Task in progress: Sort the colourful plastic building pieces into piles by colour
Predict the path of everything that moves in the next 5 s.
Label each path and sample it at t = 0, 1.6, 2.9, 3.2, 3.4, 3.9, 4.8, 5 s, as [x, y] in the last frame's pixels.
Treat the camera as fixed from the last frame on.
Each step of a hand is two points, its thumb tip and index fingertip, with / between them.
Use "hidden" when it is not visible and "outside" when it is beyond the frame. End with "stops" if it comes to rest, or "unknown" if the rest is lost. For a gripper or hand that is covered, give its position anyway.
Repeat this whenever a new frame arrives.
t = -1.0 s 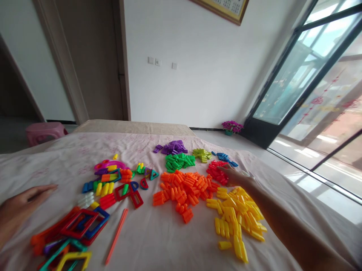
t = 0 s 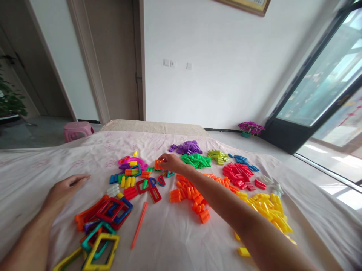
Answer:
lime ridged piece: hidden hidden hidden hidden hidden [130, 164] [221, 152] hidden
right hand: [160, 166]/[159, 164] [190, 173]/[187, 173] [139, 164]/[141, 168] [142, 163]/[145, 166] [139, 166]/[143, 170] [132, 171]/[136, 174] [222, 149]/[220, 147] [197, 149]/[194, 147]

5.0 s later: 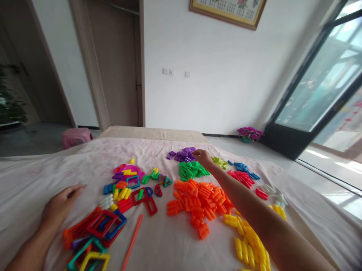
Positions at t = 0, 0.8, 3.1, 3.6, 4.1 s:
orange ridged piece: [121, 184] [135, 172] hidden hidden hidden
green and yellow joined piece: [154, 174] hidden [163, 164] [160, 169] [171, 170]
left hand: [83, 189]/[83, 189] [82, 190]/[83, 188] [83, 190]/[85, 189] [146, 175]/[146, 166] [172, 173]/[168, 166]
right hand: [196, 157]/[193, 154] [136, 177]/[136, 177] [165, 163]/[165, 167] [160, 171]/[160, 167] [169, 176]/[170, 172]

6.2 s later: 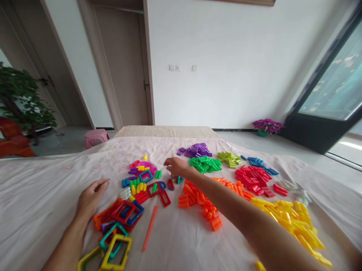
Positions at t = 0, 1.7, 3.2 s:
right hand: [169, 168]/[166, 165] [163, 176]/[162, 176] [193, 156]/[191, 155]

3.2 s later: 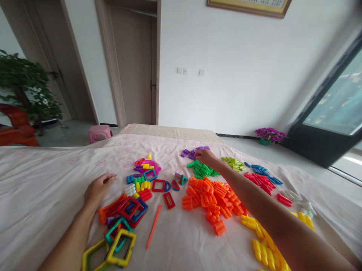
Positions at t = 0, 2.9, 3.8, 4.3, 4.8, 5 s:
purple ridged piece: [139, 168] [121, 178] [129, 181] [157, 170] [204, 148] hidden
left hand: [114, 178]/[113, 177] [124, 181]/[122, 176] [126, 183]/[125, 176] [121, 177]/[121, 172] [121, 175]/[118, 172] [118, 173]/[118, 171]
right hand: [198, 158]/[195, 157] [231, 213]/[231, 211] [146, 189]/[144, 182] [159, 173]/[158, 171] [207, 148]/[206, 147] [201, 149]/[198, 146]

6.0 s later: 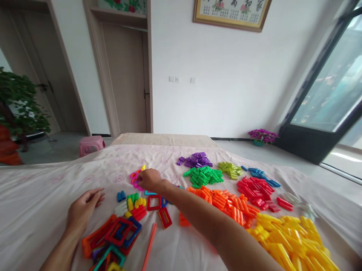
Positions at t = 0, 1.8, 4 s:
wide green ridged piece: [134, 197] [199, 165] hidden
right hand: [139, 183]/[138, 181] [200, 166]/[199, 167] [245, 208]/[240, 204]

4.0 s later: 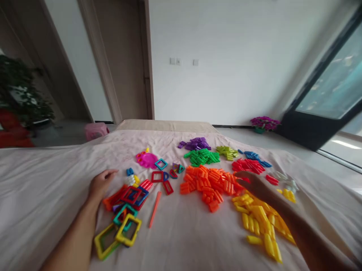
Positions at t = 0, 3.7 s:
right hand: [237, 180]/[233, 178] [195, 167]/[191, 167]

